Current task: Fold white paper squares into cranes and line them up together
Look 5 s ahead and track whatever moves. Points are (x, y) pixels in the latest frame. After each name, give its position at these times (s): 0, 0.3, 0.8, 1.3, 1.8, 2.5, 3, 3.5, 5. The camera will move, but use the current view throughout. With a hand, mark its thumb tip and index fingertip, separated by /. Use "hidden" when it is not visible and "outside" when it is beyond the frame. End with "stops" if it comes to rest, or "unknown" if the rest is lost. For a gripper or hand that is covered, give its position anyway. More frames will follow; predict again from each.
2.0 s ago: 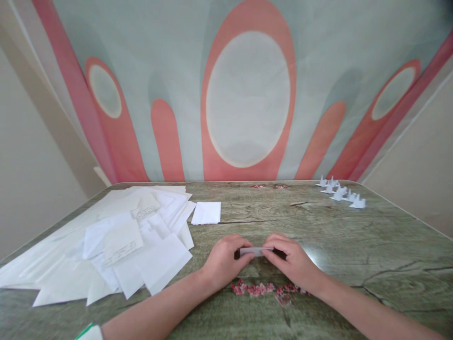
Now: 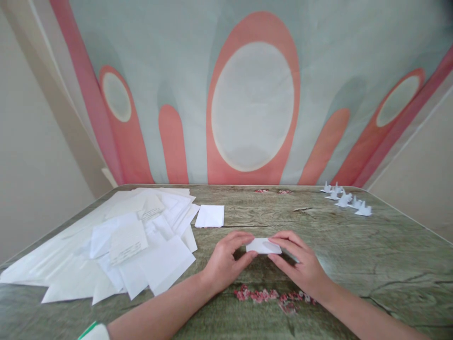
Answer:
small white paper square: (263, 246) (262, 249) (260, 249) (262, 264) stops
cream paper sheet with writing: (128, 242) (128, 242) (128, 242) (128, 242) (128, 242) (125, 258) (123, 272) (146, 241) (120, 242)
large white paper sheet: (167, 263) (167, 263) (167, 263) (167, 263) (167, 263) (167, 263) (166, 273) (179, 255) (201, 247)
left hand: (255, 253)/(257, 242) (253, 250)/(255, 244) (248, 246)/(249, 249) (254, 261)/(254, 262) (223, 263)/(223, 245) (157, 264)/(152, 223) (157, 256)/(166, 215) (172, 211)/(173, 191) (187, 267)/(203, 250)
right hand: (275, 256)/(269, 242) (273, 258)/(268, 246) (276, 257)/(273, 238) (271, 272)/(261, 259) (273, 275)/(264, 278) stops

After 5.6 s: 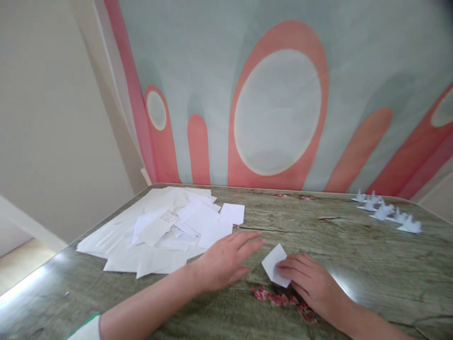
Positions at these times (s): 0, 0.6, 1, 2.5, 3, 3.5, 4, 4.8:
right hand: (292, 275)/(279, 275) (295, 272)/(285, 273) (294, 279)/(286, 281) (282, 260)/(286, 266) (288, 264)/(284, 265) (289, 262)/(284, 261) (289, 262)/(284, 264) (293, 262)/(286, 263)

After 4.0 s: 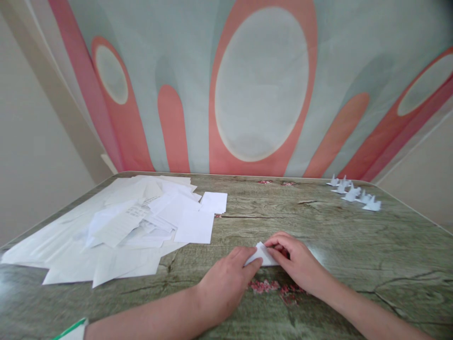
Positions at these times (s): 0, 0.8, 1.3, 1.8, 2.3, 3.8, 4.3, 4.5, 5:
small white paper square: (262, 256) (262, 256) (263, 256) (263, 257) (264, 257) (259, 249) stops
left hand: (245, 278)/(262, 263) (246, 270)/(261, 262) (247, 271)/(260, 263) (260, 275)/(266, 260) (257, 273)/(265, 258) (246, 263)/(260, 250) (254, 261)/(259, 247) (257, 266)/(259, 245) (259, 271)/(258, 245)
right hand: (270, 249)/(265, 251) (273, 249)/(267, 251) (274, 248)/(266, 251) (274, 249)/(267, 252) (274, 248)/(267, 252) (273, 258)/(261, 255) (272, 255)/(260, 250) (272, 256)/(260, 251) (271, 259)/(259, 252)

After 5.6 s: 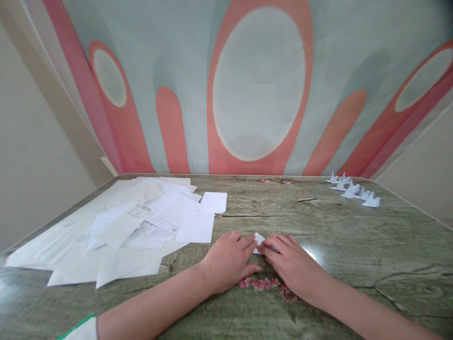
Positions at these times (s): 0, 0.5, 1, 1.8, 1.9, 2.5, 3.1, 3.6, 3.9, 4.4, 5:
left hand: (261, 271)/(258, 244) (261, 272)/(258, 244) (260, 274)/(257, 244) (261, 273)/(258, 245) (261, 272)/(258, 244) (267, 281)/(262, 256) (268, 283)/(259, 257) (253, 278)/(242, 260) (251, 278)/(240, 260) (250, 275)/(243, 261) (245, 256)/(249, 241)
right hand: (269, 259)/(258, 250) (270, 266)/(260, 254) (284, 262)/(281, 257) (276, 260)/(262, 255) (274, 261)/(262, 254) (270, 262)/(262, 255) (268, 264)/(262, 255) (271, 261)/(263, 256) (278, 262)/(272, 256) (282, 243)/(275, 239) (270, 252)/(270, 249)

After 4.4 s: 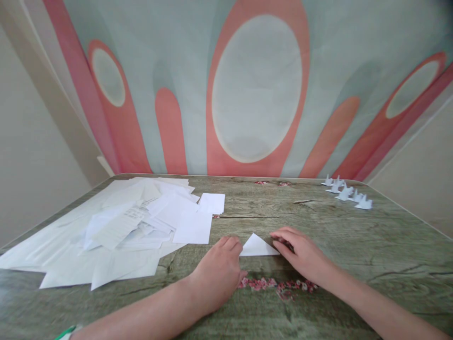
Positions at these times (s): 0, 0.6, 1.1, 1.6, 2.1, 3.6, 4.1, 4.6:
small white paper square: (256, 246) (254, 245) (256, 244) (259, 251) (260, 246) (262, 258) (261, 254) (261, 253)
left hand: (247, 276)/(241, 262) (242, 256)/(246, 242) (239, 248)/(246, 251) (240, 247)/(245, 252) (242, 248)/(247, 250) (245, 254)/(249, 257) (243, 249)/(248, 252) (243, 250)/(248, 252)
right hand: (279, 244)/(272, 240) (267, 253)/(267, 249) (270, 255)/(272, 244) (274, 253)/(272, 245) (274, 252)/(275, 244) (280, 250)/(274, 238) (278, 248)/(270, 248) (277, 250)/(268, 248)

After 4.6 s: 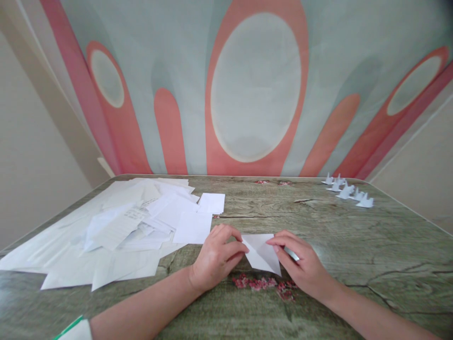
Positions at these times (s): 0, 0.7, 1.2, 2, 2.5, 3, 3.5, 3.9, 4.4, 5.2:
small white paper square: (261, 253) (261, 252) (258, 247) (254, 240) (251, 237) (255, 235) (255, 237) (252, 237) stops
left hand: (242, 250)/(248, 252) (253, 266)/(257, 260) (247, 258)/(251, 260) (242, 244)/(241, 251) (240, 242)/(246, 234) (262, 271)/(258, 236) (249, 262)/(256, 240) (240, 246)/(251, 243) (244, 248)/(249, 247) (244, 249)/(249, 247)
right hand: (278, 249)/(268, 248) (274, 249)/(263, 245) (276, 248)/(263, 242) (267, 240)/(270, 249) (259, 233)/(264, 239) (259, 233)/(263, 239) (261, 233)/(264, 239) (260, 235)/(263, 241) (258, 234)/(260, 240) (258, 232)/(261, 237)

